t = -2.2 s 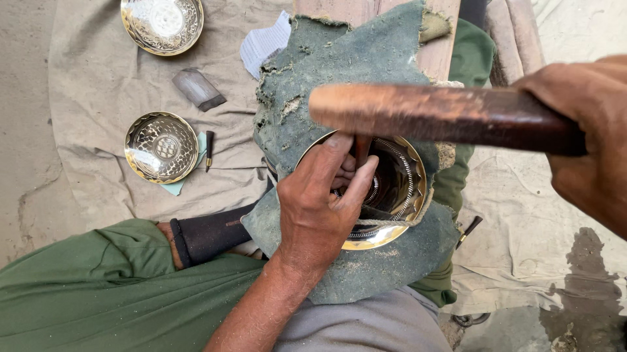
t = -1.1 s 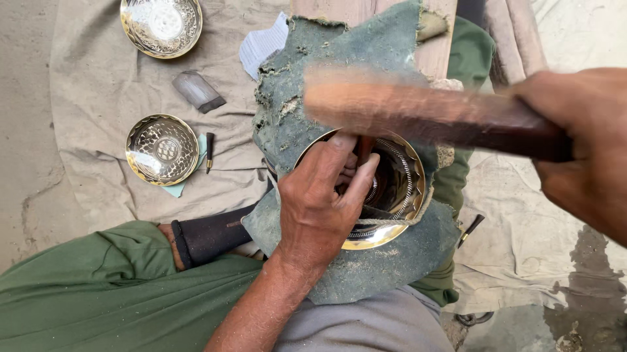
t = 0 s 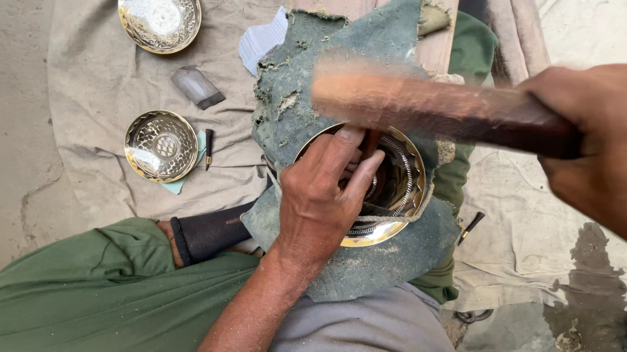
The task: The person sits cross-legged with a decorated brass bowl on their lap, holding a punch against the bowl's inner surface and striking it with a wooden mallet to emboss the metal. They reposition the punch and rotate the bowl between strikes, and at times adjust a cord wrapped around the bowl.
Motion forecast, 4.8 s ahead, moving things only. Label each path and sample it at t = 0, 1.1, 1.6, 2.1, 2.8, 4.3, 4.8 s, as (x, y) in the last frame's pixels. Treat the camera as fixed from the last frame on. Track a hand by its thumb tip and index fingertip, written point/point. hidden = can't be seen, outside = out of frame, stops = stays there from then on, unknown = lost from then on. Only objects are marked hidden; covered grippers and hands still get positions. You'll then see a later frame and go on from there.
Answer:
wooden mallet: (449, 112) (483, 69) (455, 108) (510, 81) (466, 104) (528, 101) (543, 108)
brown metal punch: (369, 147) (379, 140) (385, 141) (385, 135) (394, 138) (399, 140) (400, 140)
left hand: (379, 158)/(365, 119) (383, 160)/(374, 116) (388, 157)/(382, 114) (387, 160)/(381, 112) (392, 159)/(391, 117) (397, 164)/(400, 120) (395, 165)/(400, 116)
right hand: (525, 122)/(518, 98) (529, 122)/(527, 97) (566, 96)/(578, 86) (543, 141)/(556, 110) (516, 154)/(510, 127) (548, 166)/(540, 154) (554, 166)/(563, 145)

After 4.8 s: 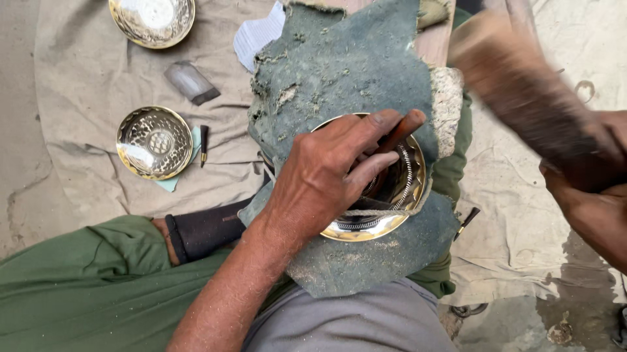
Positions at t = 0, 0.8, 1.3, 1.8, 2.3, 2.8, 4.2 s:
wooden mallet: (537, 104) (529, 111) (575, 175) (587, 134) (537, 136) (523, 129) (456, 181)
brown metal punch: (398, 135) (401, 137) (291, 145) (394, 141) (402, 144) (411, 150) (268, 187)
left hand: (393, 160)/(397, 111) (395, 162)/(401, 117) (327, 169)/(298, 116) (393, 165)/(399, 120) (395, 167)/(406, 118) (398, 171)/(412, 127) (288, 202)/(269, 172)
right hand: (548, 161)/(557, 141) (534, 161)/(531, 156) (526, 175)/(549, 145) (519, 206)/(529, 178) (583, 194)/(557, 174) (554, 178)/(546, 156) (436, 197)/(438, 182)

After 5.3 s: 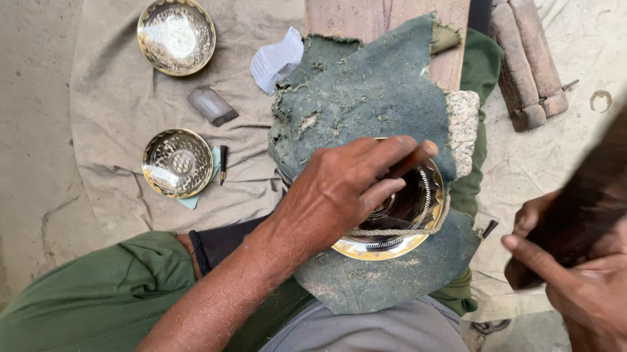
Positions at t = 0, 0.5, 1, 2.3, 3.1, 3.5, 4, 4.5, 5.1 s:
wooden mallet: (583, 200) (505, 170) (584, 152) (595, 176) (524, 148) (602, 188) (609, 149) (602, 143) (514, 138)
brown metal punch: (407, 163) (429, 176) (424, 169) (423, 164) (416, 164) (408, 155) (411, 153) (413, 155) (406, 160)
left hand: (404, 187)/(420, 141) (409, 190)/(434, 155) (409, 192)/(432, 151) (408, 185)/(433, 141) (407, 186)/(427, 143) (406, 176)/(414, 130) (402, 178)/(412, 133) (407, 180)/(419, 133) (403, 181)/(411, 135)
right hand: (509, 239)/(535, 211) (501, 214)/(526, 202) (529, 219)/(550, 210) (528, 188)/(548, 154) (554, 190)/(549, 166) (555, 182)/(579, 147) (547, 173)/(562, 133) (529, 155)/(535, 139) (571, 166)/(563, 151)

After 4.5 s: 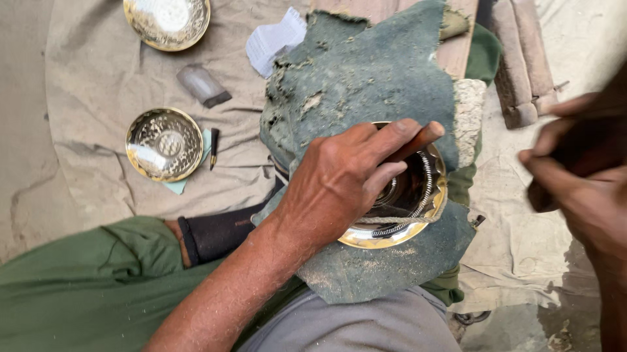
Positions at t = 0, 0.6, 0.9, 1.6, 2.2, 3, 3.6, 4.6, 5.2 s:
wooden mallet: (593, 142) (506, 134) (581, 94) (571, 92) (602, 134) (610, 100) (607, 108) (585, 67) (531, 42)
brown metal punch: (413, 145) (406, 149) (404, 140) (405, 141) (404, 142) (396, 135) (399, 134) (356, 150) (357, 144)
left hand: (406, 170)/(422, 123) (401, 171)/(413, 124) (399, 163)/(408, 118) (399, 166)/(409, 122) (397, 166)/(405, 121) (394, 158)/(393, 111) (399, 159)/(398, 113) (372, 161)/(357, 126) (371, 160)/(349, 124)
right hand: (522, 151)/(528, 136) (559, 164)/(553, 150) (543, 155)/(551, 128) (574, 134)/(572, 120) (557, 155)/(571, 123) (552, 143)/(571, 113) (560, 140)/(557, 134) (556, 149)/(559, 128) (540, 97)/(537, 69)

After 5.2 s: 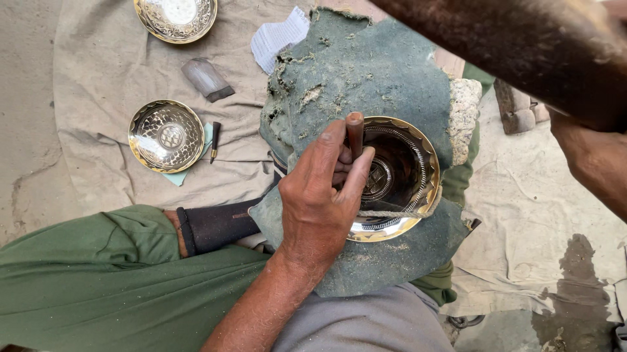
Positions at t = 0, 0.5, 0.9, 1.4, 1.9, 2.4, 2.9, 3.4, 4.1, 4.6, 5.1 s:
wooden mallet: (529, 47) (585, 44) (454, 93) (545, 54) (451, 56) (446, 60) (470, 72) (564, 53) (603, 56) (587, 56) (593, 57)
brown metal punch: (356, 140) (364, 138) (361, 140) (358, 138) (363, 136) (366, 135) (364, 132) (365, 134) (366, 134) (365, 133) (379, 127)
left hand: (369, 156)/(348, 120) (375, 157)/(357, 124) (374, 155)/(356, 119) (370, 155)/(353, 118) (374, 154)/(358, 120) (376, 155)/(362, 119) (374, 151)/(359, 114) (375, 154)/(360, 118) (374, 150)/(362, 111) (373, 152)/(361, 116) (381, 152)/(370, 111)
right hand: (536, 101)/(534, 73) (523, 97)/(524, 66) (553, 110)/(540, 89) (540, 100)/(527, 79) (533, 121)/(513, 86) (523, 112)/(506, 93) (548, 103)/(542, 70) (526, 113)/(521, 80) (524, 105)/(535, 61) (536, 112)/(523, 87) (543, 126)/(530, 98)

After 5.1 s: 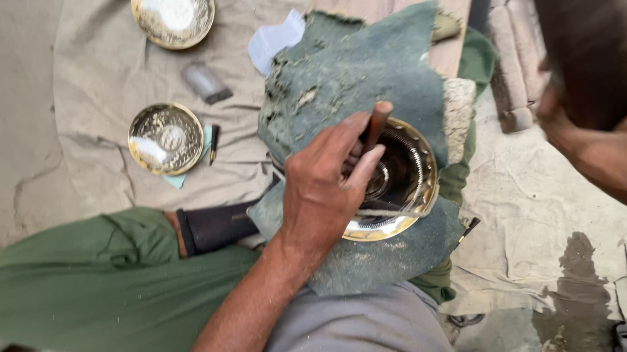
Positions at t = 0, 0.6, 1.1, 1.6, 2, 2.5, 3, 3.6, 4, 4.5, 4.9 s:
wooden mallet: (586, 57) (594, 67) (459, 96) (521, 70) (598, 72) (588, 90) (502, 124) (455, 217) (440, 198) (436, 199) (436, 204)
brown metal punch: (375, 128) (369, 133) (372, 133) (372, 131) (386, 131) (381, 132) (388, 131) (286, 199) (311, 197) (295, 167) (320, 192)
left hand: (377, 153)/(366, 113) (376, 155)/(362, 115) (381, 153)/(371, 113) (380, 154)/(367, 111) (386, 153)/(379, 113) (382, 155)/(376, 112) (386, 151)/(387, 108) (307, 215)/(283, 179) (327, 217)/(309, 177) (310, 185)/(296, 149) (306, 208)/(319, 181)
right hand: (538, 126)/(525, 98) (569, 119)/(560, 95) (531, 142)/(523, 113) (539, 138)/(547, 109) (538, 132)/(550, 99) (535, 157)/(549, 125) (532, 165)/(547, 132) (427, 235)/(435, 217) (413, 216)/(419, 201) (412, 216)/(418, 198) (413, 221)/(417, 202)

